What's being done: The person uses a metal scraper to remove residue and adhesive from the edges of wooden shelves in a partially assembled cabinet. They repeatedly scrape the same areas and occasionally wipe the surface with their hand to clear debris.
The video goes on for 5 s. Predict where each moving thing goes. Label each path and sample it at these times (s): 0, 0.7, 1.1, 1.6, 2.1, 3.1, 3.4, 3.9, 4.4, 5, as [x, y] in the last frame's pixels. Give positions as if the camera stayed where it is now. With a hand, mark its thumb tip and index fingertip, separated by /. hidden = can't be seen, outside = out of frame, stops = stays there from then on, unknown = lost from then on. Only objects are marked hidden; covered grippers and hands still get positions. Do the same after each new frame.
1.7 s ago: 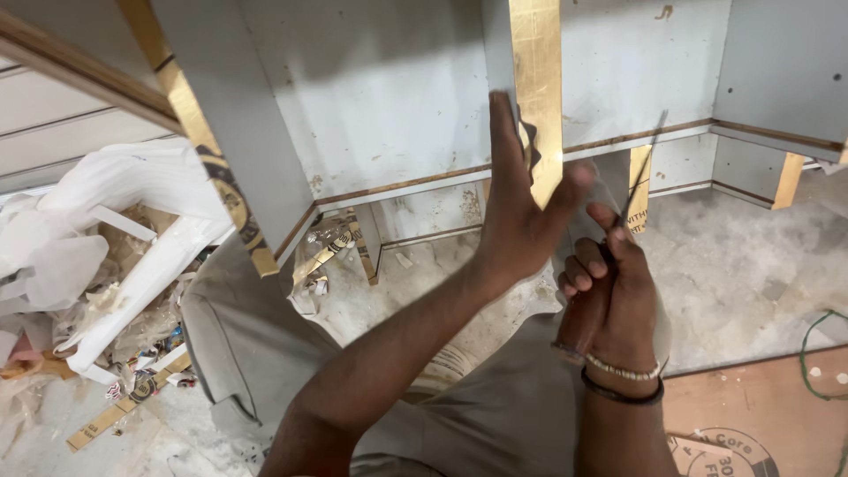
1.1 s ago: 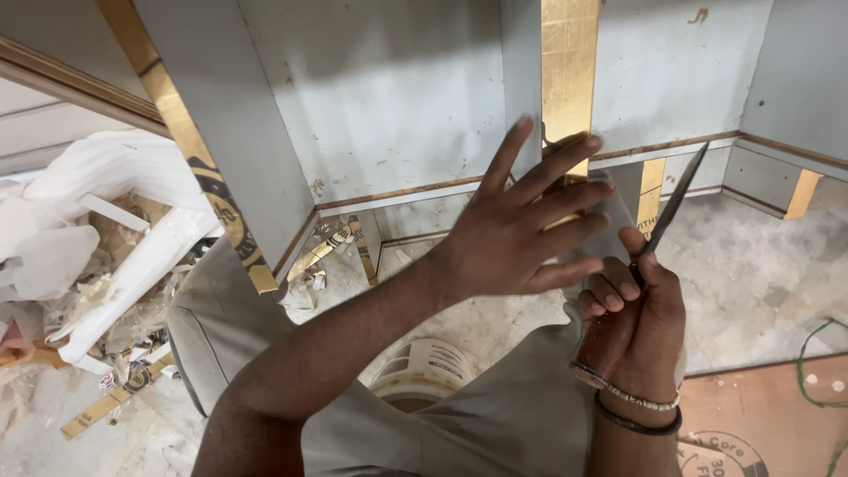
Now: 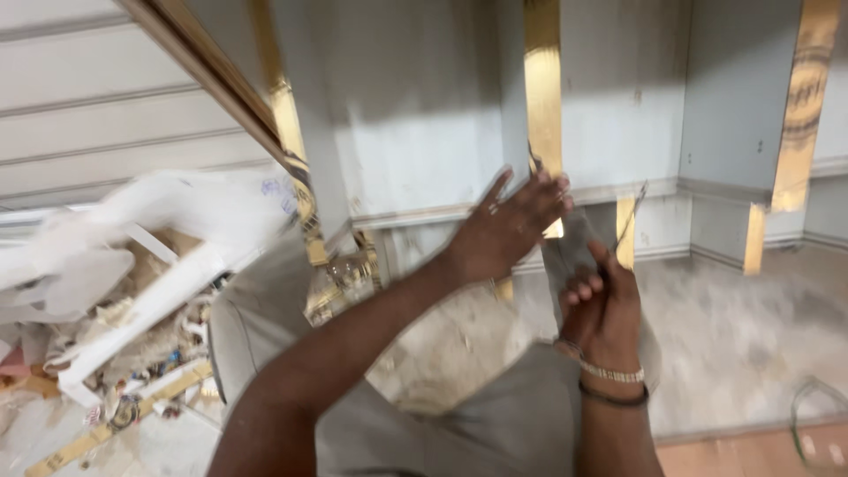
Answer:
metal scraper with wooden handle: [606, 266] [611, 277] [652, 440] [561, 312] [597, 154] [599, 79] [609, 76] [605, 73] [603, 69] [601, 76]
left hand: [533, 234]/[569, 196] [442, 53]/outside [438, 77]/outside [362, 23]/outside [376, 21]/[405, 57] [513, 6]/[581, 22] [520, 2]/[593, 18] outside/[585, 10] outside/[578, 6] outside/[589, 22]
right hand: [615, 259]/[591, 247] [618, 262]/[605, 245] [650, 460]/[619, 401] [537, 321]/[536, 297] [592, 147]/[571, 183] [635, 98]/[624, 134] [636, 94]/[624, 136] [629, 91]/[614, 136] [622, 94]/[612, 137] [622, 103]/[614, 142]

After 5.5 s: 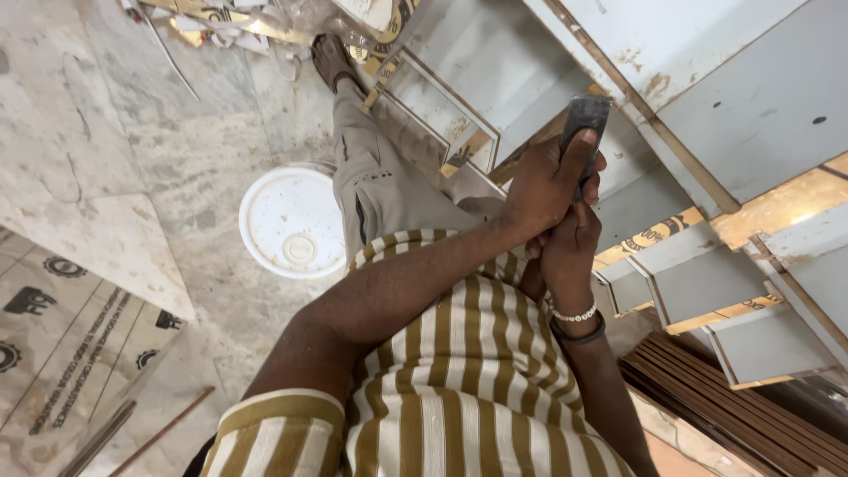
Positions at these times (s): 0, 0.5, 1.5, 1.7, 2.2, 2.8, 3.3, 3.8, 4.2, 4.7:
metal scraper with wooden handle: [572, 191] [579, 191] [579, 187] [574, 178] [573, 182] [579, 184] [576, 195] [591, 243] [585, 260] [554, 243]
left hand: [588, 130]/[594, 169] [595, 136]/[599, 174] [594, 118]/[600, 158] [586, 117]/[594, 152] [586, 111]/[594, 147] [591, 135]/[598, 170] [596, 126]/[604, 158] [585, 69]/[567, 62] [546, 54]/[540, 57] outside
right hand: [569, 205]/[548, 215] [576, 203]/[553, 215] [581, 193]/[552, 199] [574, 190]/[550, 206] [571, 194]/[549, 203] [577, 195]/[557, 214] [581, 201]/[555, 211] [602, 237]/[571, 246] [587, 258]/[559, 262] [551, 245]/[526, 246]

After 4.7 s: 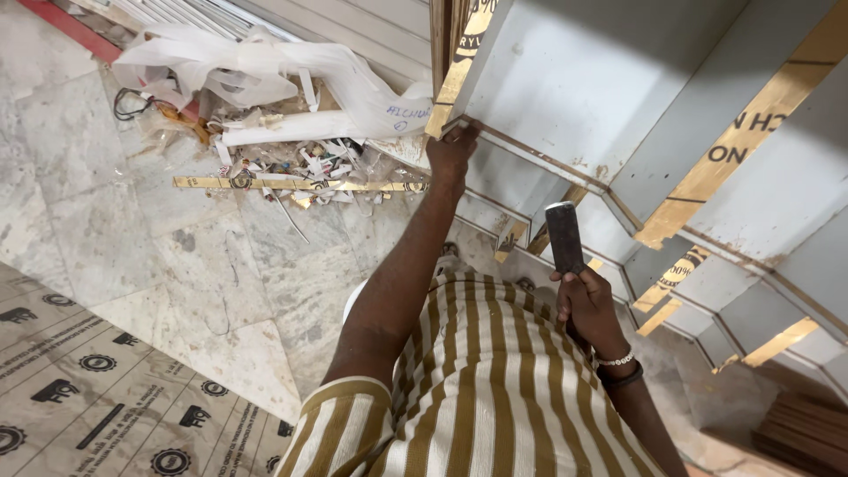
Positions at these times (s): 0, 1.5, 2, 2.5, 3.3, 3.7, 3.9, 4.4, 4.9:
metal scraper with wooden handle: [571, 273] [526, 252] [538, 253] [565, 299] [509, 256] [556, 240] [550, 230] [558, 227] [561, 230]
left hand: [480, 126]/[466, 122] [450, 138]/[429, 112] [464, 150]/[444, 128] [526, 158]/[529, 161] [534, 144]/[532, 158] [515, 155]/[524, 164] [521, 166]/[536, 183] [541, 180]/[572, 202] [547, 187]/[572, 216]
right hand: [568, 274]/[554, 280] [517, 251]/[511, 258] [528, 253]/[521, 256] [559, 291]/[545, 290] [502, 253]/[497, 250] [557, 238]/[541, 244] [550, 222]/[535, 235] [564, 219]/[555, 229] [566, 234]/[561, 233]

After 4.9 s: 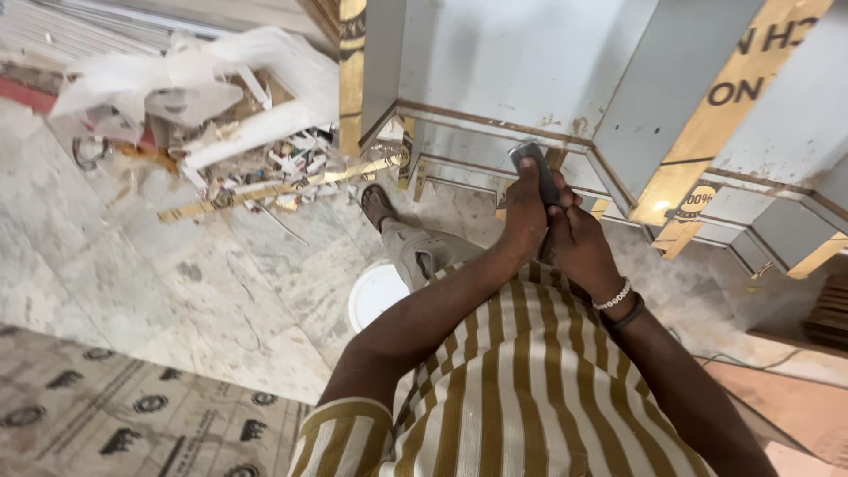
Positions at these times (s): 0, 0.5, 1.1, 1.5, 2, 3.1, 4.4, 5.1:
metal scraper with wooden handle: [549, 204] [545, 200] [539, 193] [541, 195] [546, 200] [566, 204] [550, 202] [547, 202]
left hand: [521, 158]/[558, 184] [523, 154]/[557, 181] [514, 150]/[550, 177] [516, 149]/[550, 175] [524, 150]/[559, 177] [550, 157]/[578, 185] [534, 155]/[562, 186] [530, 155]/[558, 185]
right hand: [555, 209]/[550, 205] [552, 207]/[544, 212] [545, 200]/[541, 174] [544, 199]/[541, 190] [551, 203]/[553, 168] [570, 207]/[568, 218] [554, 208]/[549, 193] [554, 209]/[551, 191]

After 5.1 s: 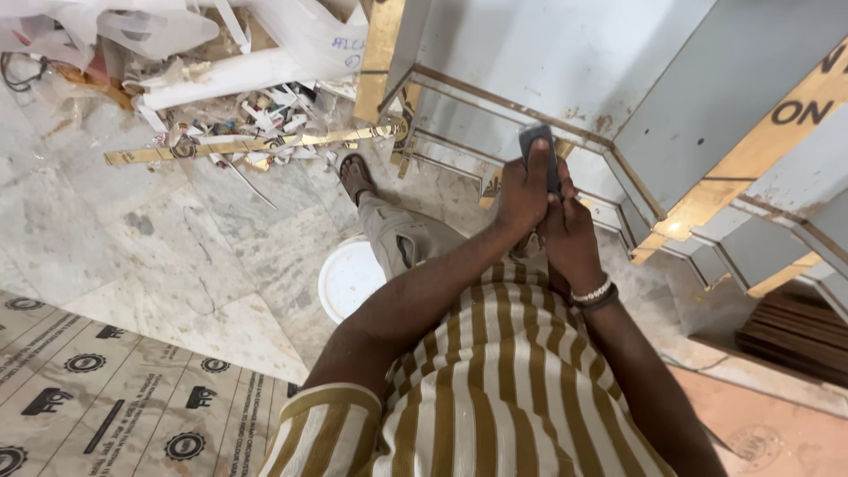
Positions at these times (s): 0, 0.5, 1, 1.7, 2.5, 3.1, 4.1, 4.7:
right hand: [554, 204]/[552, 185] [555, 202]/[555, 183] [559, 202]/[545, 215] [557, 206]/[546, 231] [554, 197]/[542, 212] [549, 199]/[538, 216] [550, 197]/[540, 215] [555, 196]/[545, 219]

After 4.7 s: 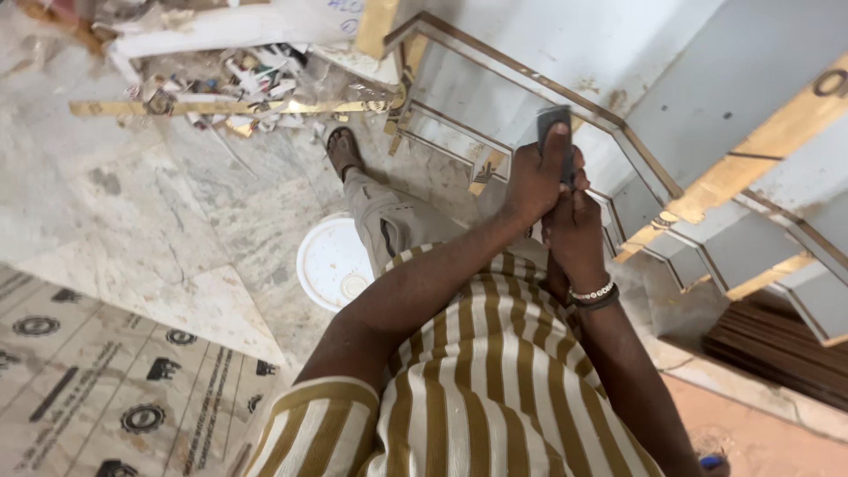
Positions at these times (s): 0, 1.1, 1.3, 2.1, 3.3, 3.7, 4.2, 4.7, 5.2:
metal scraper with wooden handle: [560, 186] [551, 175] [547, 173] [545, 176] [533, 172] [545, 177] [543, 179] [544, 173] [544, 180]
left hand: [560, 121]/[576, 159] [545, 115]/[565, 154] [543, 118]/[561, 157] [540, 115]/[561, 153] [527, 108]/[550, 145] [539, 115]/[561, 153] [535, 118]/[558, 158] [540, 112]/[560, 148] [541, 111]/[562, 149]
right hand: [561, 182]/[547, 206] [551, 176]/[538, 194] [549, 178]/[537, 197] [547, 175]/[537, 200] [537, 167]/[525, 189] [548, 174]/[537, 196] stops

